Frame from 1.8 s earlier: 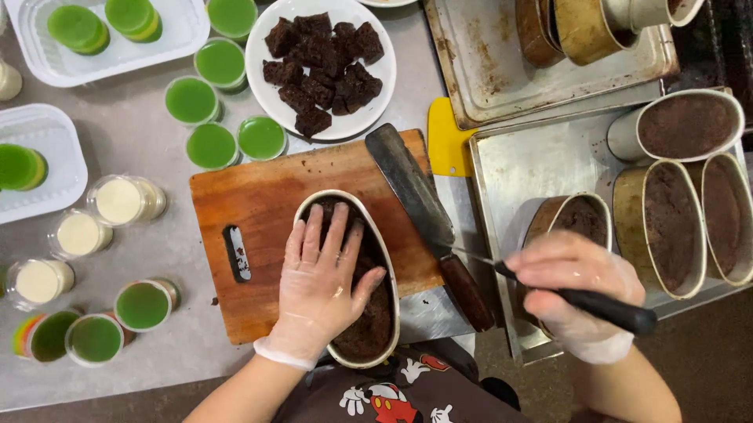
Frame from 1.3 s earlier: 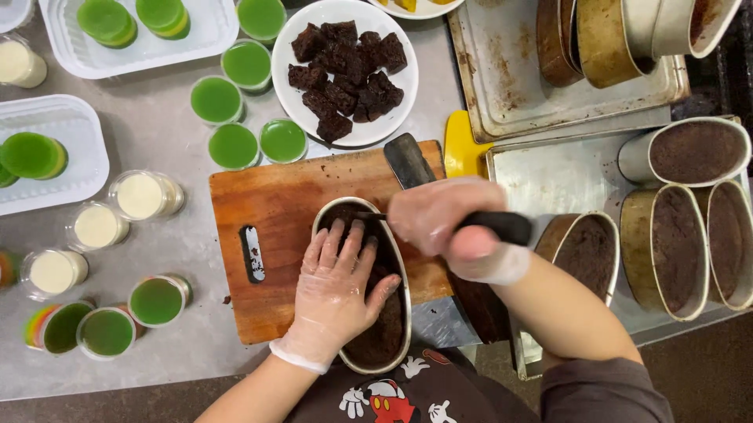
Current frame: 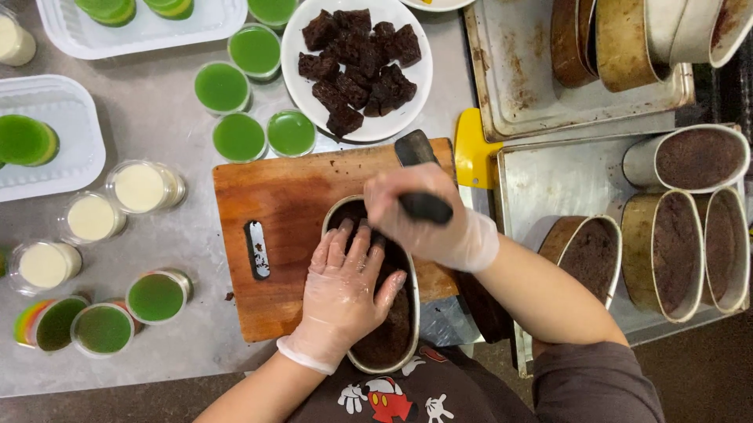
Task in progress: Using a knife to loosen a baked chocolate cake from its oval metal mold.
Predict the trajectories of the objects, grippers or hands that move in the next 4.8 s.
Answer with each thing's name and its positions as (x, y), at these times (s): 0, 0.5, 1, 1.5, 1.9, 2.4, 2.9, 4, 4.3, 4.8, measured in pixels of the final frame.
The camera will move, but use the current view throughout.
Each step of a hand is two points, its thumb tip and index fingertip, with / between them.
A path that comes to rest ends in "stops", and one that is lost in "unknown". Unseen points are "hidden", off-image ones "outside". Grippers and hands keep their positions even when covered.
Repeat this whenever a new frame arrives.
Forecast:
black-handled knife: (406, 211) (428, 191) (414, 250) (436, 266) (435, 278) (424, 278) (430, 290) (433, 262) (436, 256) (498, 274)
left hand: (400, 276)/(378, 246) (400, 278)/(379, 248) (389, 286)/(381, 256) (394, 284)/(381, 245) (393, 276)/(376, 244) (390, 275)/(373, 247) (388, 272)/(373, 244) (383, 274)/(370, 246) (383, 274)/(370, 247) (354, 276)/(333, 240)
right hand: (383, 209)/(380, 206) (393, 193)/(406, 207) (376, 273)/(402, 254) (404, 294)/(418, 267) (428, 306)/(436, 299) (422, 328)/(439, 304) (416, 298)/(430, 283) (430, 278)/(446, 262) (437, 268)/(448, 256) (501, 292)/(516, 278)

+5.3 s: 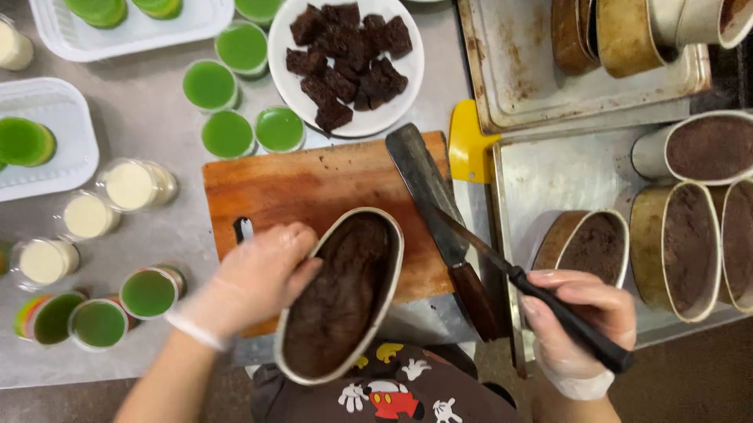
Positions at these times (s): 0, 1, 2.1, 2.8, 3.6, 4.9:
black-handled knife: (524, 282) (523, 300) (430, 329) (456, 314) (435, 300) (425, 298)
oval metal mold with chocolate cake: (340, 295) (319, 300) stops
left hand: (316, 267)/(304, 251) (389, 330)/(389, 258) (380, 318)/(386, 265) (380, 321)/(386, 264) (376, 317)/(381, 264) (376, 324)/(382, 269)
right hand: (528, 300)/(562, 292) (595, 333)/(582, 299) (408, 385)/(420, 331) (510, 403)/(489, 385) (425, 381)/(439, 352) (411, 374)/(428, 347)

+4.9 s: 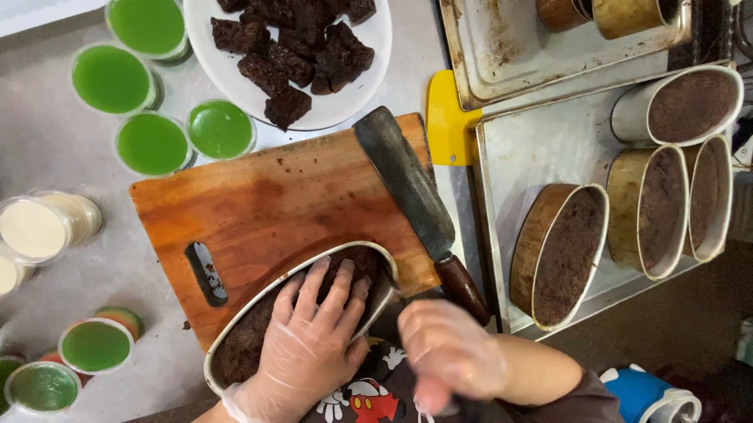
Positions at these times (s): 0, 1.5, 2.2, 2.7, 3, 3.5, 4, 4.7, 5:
black-handled knife: (418, 323) (444, 317) (485, 347) (429, 333) (436, 326) (431, 317) (444, 261) (466, 352) (416, 333)
right hand: (414, 419)/(426, 376) (435, 383)/(436, 358) outside outside/(459, 398) (433, 419)/(447, 363) (414, 346)/(418, 328) (465, 277)/(450, 269) (483, 404)/(510, 381) (400, 366)/(425, 365)

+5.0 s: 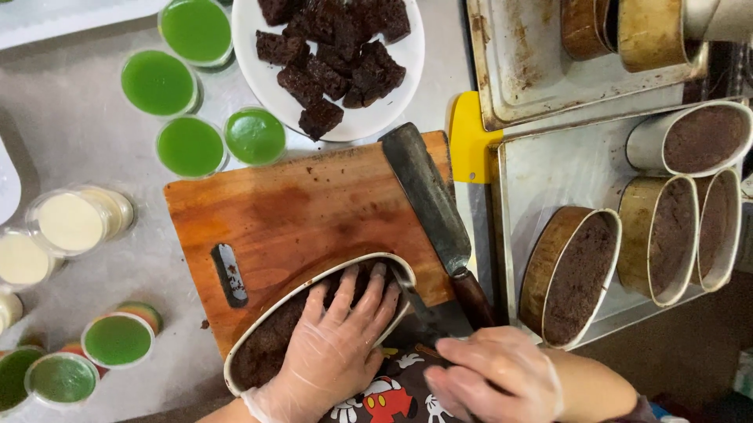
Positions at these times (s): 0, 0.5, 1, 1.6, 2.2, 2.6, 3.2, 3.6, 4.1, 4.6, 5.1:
black-handled knife: (445, 341) (461, 327) (443, 336) (467, 313) (461, 338) (455, 326) (453, 309) (453, 255) (464, 333) (449, 314) (469, 268)
right hand: (428, 373)/(455, 372) (432, 322)/(450, 319) (436, 367)/(447, 366) (446, 318)/(462, 313) (450, 358)/(460, 345) (465, 360)/(447, 343) (444, 328)/(433, 313) (443, 281)/(444, 273) (475, 374)/(459, 352) (447, 332)/(434, 319) (460, 291)/(456, 282)

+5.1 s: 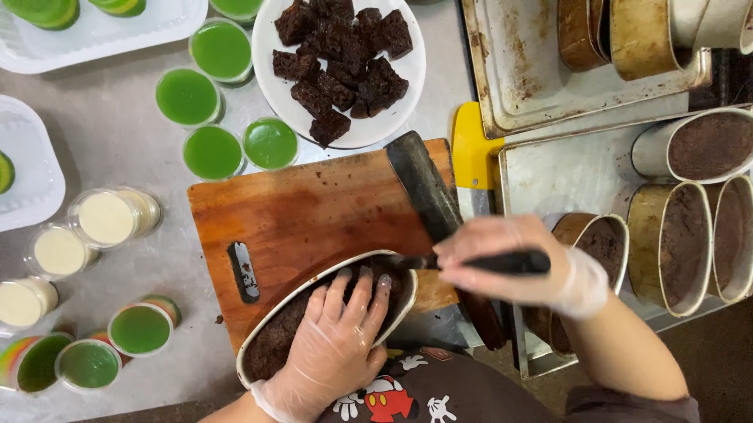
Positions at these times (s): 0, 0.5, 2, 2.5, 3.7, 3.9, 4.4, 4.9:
black-handled knife: (459, 262) (463, 286) (409, 347) (399, 344) (418, 373) (426, 383) (401, 375) (453, 379)
oval metal mold with chocolate cake: (327, 321) (326, 319) (294, 308) (296, 309) (301, 315) (305, 315) (300, 317) (298, 317)
left hand: (380, 346)/(383, 281) (380, 345)/(383, 281) (358, 345)/(361, 319) (359, 355)/(360, 328) (364, 358)/(368, 330) (365, 357)/(368, 329) (363, 360)/(367, 331) (362, 361)/(366, 335)
right hand: (451, 284)/(446, 275) (439, 301)/(435, 292) (398, 338)/(398, 346) (390, 329)/(394, 335) (405, 366)/(409, 365) (416, 394)/(422, 392) (392, 383)/(389, 379) (447, 369)/(447, 368)

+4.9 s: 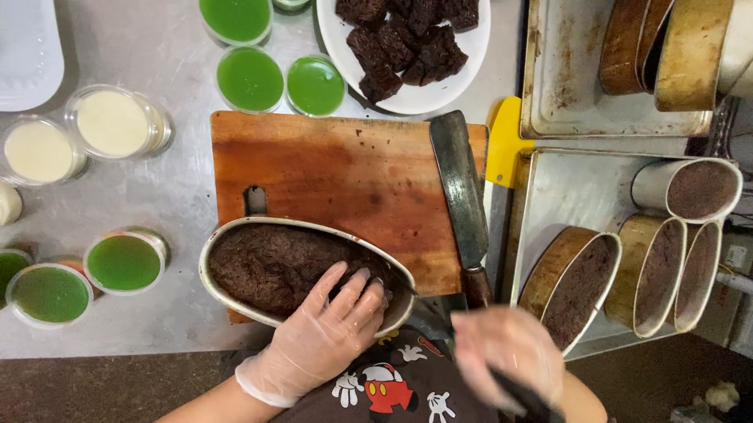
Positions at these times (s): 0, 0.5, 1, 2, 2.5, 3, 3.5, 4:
black-handled knife: (471, 350) (437, 344) (468, 331) (469, 334) (470, 333) (458, 297) (481, 286) (433, 296)
oval metal mold with chocolate cake: (307, 276) (307, 274) (305, 273) (313, 274) (314, 273) (316, 274) (337, 289) (328, 324)
left hand: (368, 329)/(375, 304) (370, 322)/(375, 303) (372, 322)/(377, 296) (371, 323)/(376, 267) (370, 315)/(373, 269) (369, 319)/(373, 280) (381, 314)/(386, 299) (407, 356)/(425, 331)
right hand: (464, 341)/(466, 339) (418, 357)/(427, 349) (449, 333)/(453, 326) (421, 327)/(429, 316) (422, 327)/(427, 313) (418, 301)/(418, 292) (457, 277)/(464, 266) (418, 332)/(411, 317)

